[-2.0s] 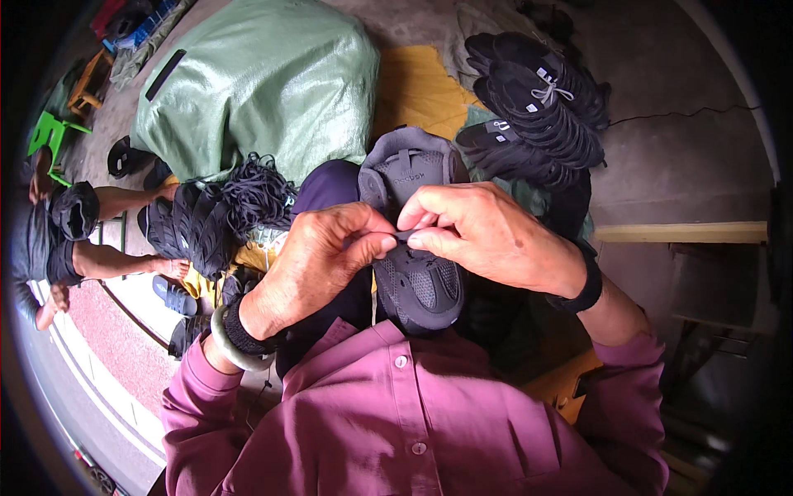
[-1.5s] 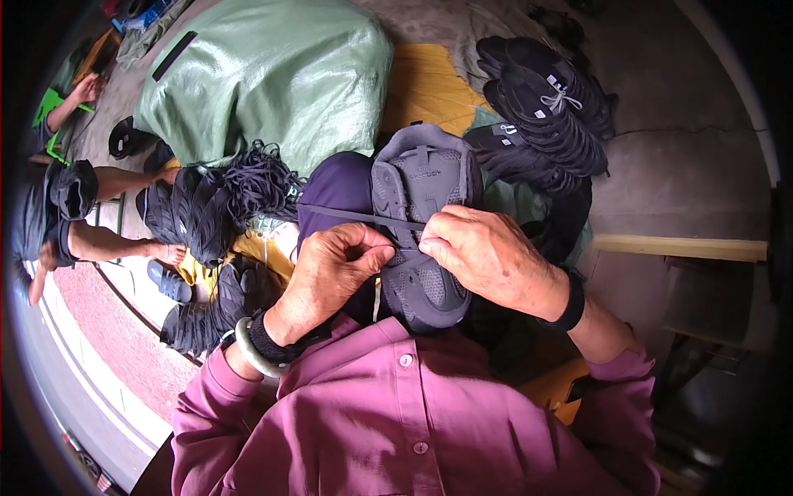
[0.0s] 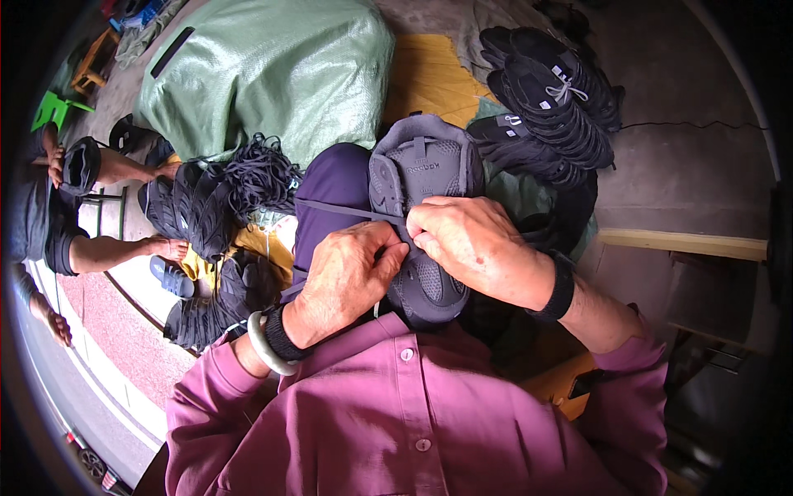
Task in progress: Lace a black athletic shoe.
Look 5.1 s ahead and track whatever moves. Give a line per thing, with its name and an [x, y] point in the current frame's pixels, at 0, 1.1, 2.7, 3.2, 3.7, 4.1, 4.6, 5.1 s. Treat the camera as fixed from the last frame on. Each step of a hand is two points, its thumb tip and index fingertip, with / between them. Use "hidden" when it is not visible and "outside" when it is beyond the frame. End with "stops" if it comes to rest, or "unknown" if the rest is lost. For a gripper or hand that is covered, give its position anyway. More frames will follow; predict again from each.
black shoelace: [389, 221] [431, 224] [432, 234] [427, 229] [428, 232] [445, 233] stops
left hand: [399, 250]/[390, 251] [379, 262]/[370, 251] [368, 249]/[373, 219] [343, 246]/[333, 245] [338, 214]/[344, 201] [424, 214]/[437, 200] [434, 216]/[442, 209] [435, 219]/[442, 209]
right hand: [423, 236]/[424, 232] [597, 89]/[578, 80] [735, 107]/[729, 103] [542, 153]/[533, 152] [477, 228]/[477, 229] [475, 221]/[485, 222] [464, 224]/[473, 230] [457, 221]/[469, 232]

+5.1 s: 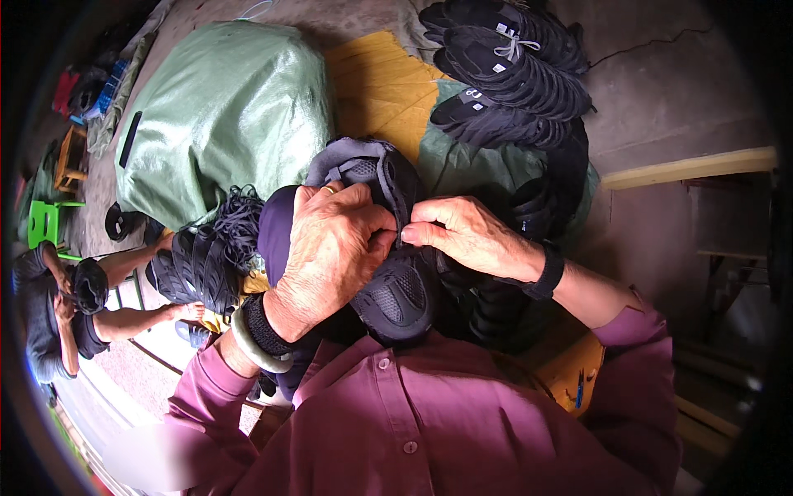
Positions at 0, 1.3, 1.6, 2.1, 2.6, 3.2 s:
black shoelace: [399, 249] [378, 251] [375, 251] [378, 249] [368, 250] [371, 251]
left hand: [384, 238]/[387, 227] [307, 261]/[301, 242] [323, 257]/[313, 247] [325, 258]/[318, 266] [227, 283]/[225, 286] [242, 234]/[234, 229]
right hand: [406, 233]/[429, 238] [450, 253]/[453, 249] [443, 253]/[437, 245] [428, 208]/[416, 202] [410, 242]/[403, 225] [411, 236]/[405, 224]

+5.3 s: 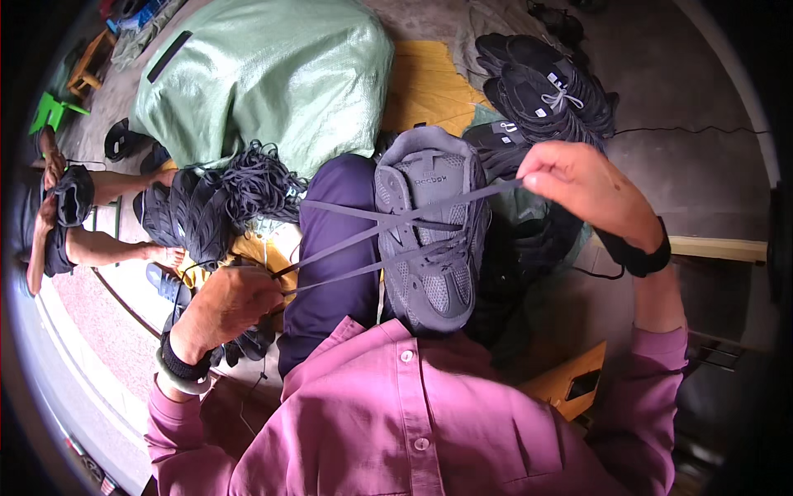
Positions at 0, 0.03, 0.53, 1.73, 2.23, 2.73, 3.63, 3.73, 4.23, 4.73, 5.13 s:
black shoelace: [411, 221] [412, 221] [409, 235] [402, 223] [404, 229] [402, 223] [429, 232] [429, 231] [425, 234] [424, 243] [424, 243]
left hand: [278, 296]/[276, 293] [279, 296]/[277, 293] [410, 254]/[414, 237] [396, 252]/[388, 254] [397, 251]/[387, 255] [398, 253]/[384, 249] [382, 265]/[377, 249] [377, 258]/[374, 246] [369, 261]/[365, 256] [390, 269]/[397, 247] [386, 261]/[394, 234]
right hand: [528, 182]/[526, 187] [522, 189]/[520, 194] [423, 232]/[425, 224] [433, 242]/[441, 238] [431, 240]/[429, 235] [422, 237]/[424, 236] [592, 108]/[574, 97] [584, 110]/[571, 96] [605, 106]/[592, 96] [715, 146]/[712, 141] [728, 146]/[724, 141]

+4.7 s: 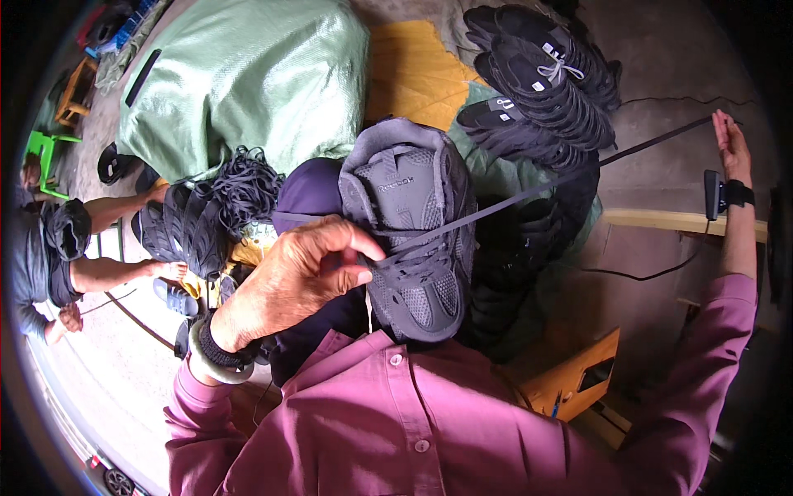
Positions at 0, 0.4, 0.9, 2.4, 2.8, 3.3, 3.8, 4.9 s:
left hand: [367, 284]/[373, 260] [364, 274]/[367, 246] [326, 256]/[319, 253] [382, 219]/[394, 203] [423, 220]/[429, 208] [420, 227]/[422, 214] [355, 209]/[358, 197] [394, 192]/[383, 163]
right hand: [728, 119]/[724, 113] [741, 120]/[736, 114] [547, 143]/[541, 139] [462, 226]/[472, 224] [452, 224]/[464, 225] [451, 217]/[468, 191] [431, 218]/[433, 200] [445, 216]/[453, 210]

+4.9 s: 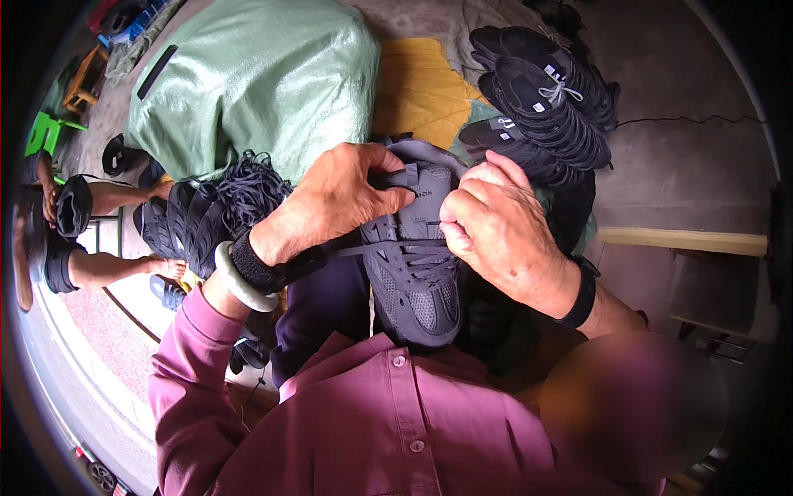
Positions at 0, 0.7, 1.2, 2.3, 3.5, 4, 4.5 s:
left hand: [403, 201]/[392, 174] [397, 211]/[392, 193] [385, 223]/[385, 215] [352, 238]/[356, 215] [278, 237]/[279, 238] [290, 221]/[286, 204] [355, 255]/[350, 260]
right hand: [450, 225]/[458, 220] [442, 228]/[443, 218] [442, 223]/[445, 208] [457, 251]/[457, 241] [457, 234]/[453, 222] [451, 244]/[452, 221] [462, 233]/[454, 223]

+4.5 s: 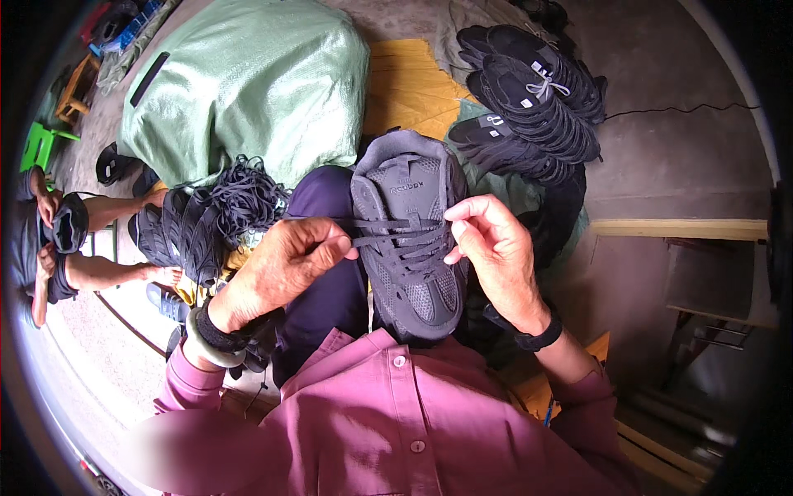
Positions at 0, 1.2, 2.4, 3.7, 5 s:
left hand: [350, 251]/[346, 256] [290, 280]/[282, 276] [259, 306]/[257, 305] [372, 247]/[368, 250] [365, 258]/[353, 242]
right hand: [454, 226]/[447, 216] [300, 254]/[284, 250] [461, 200]/[462, 199] [408, 233]/[416, 231] [512, 167]/[512, 168]

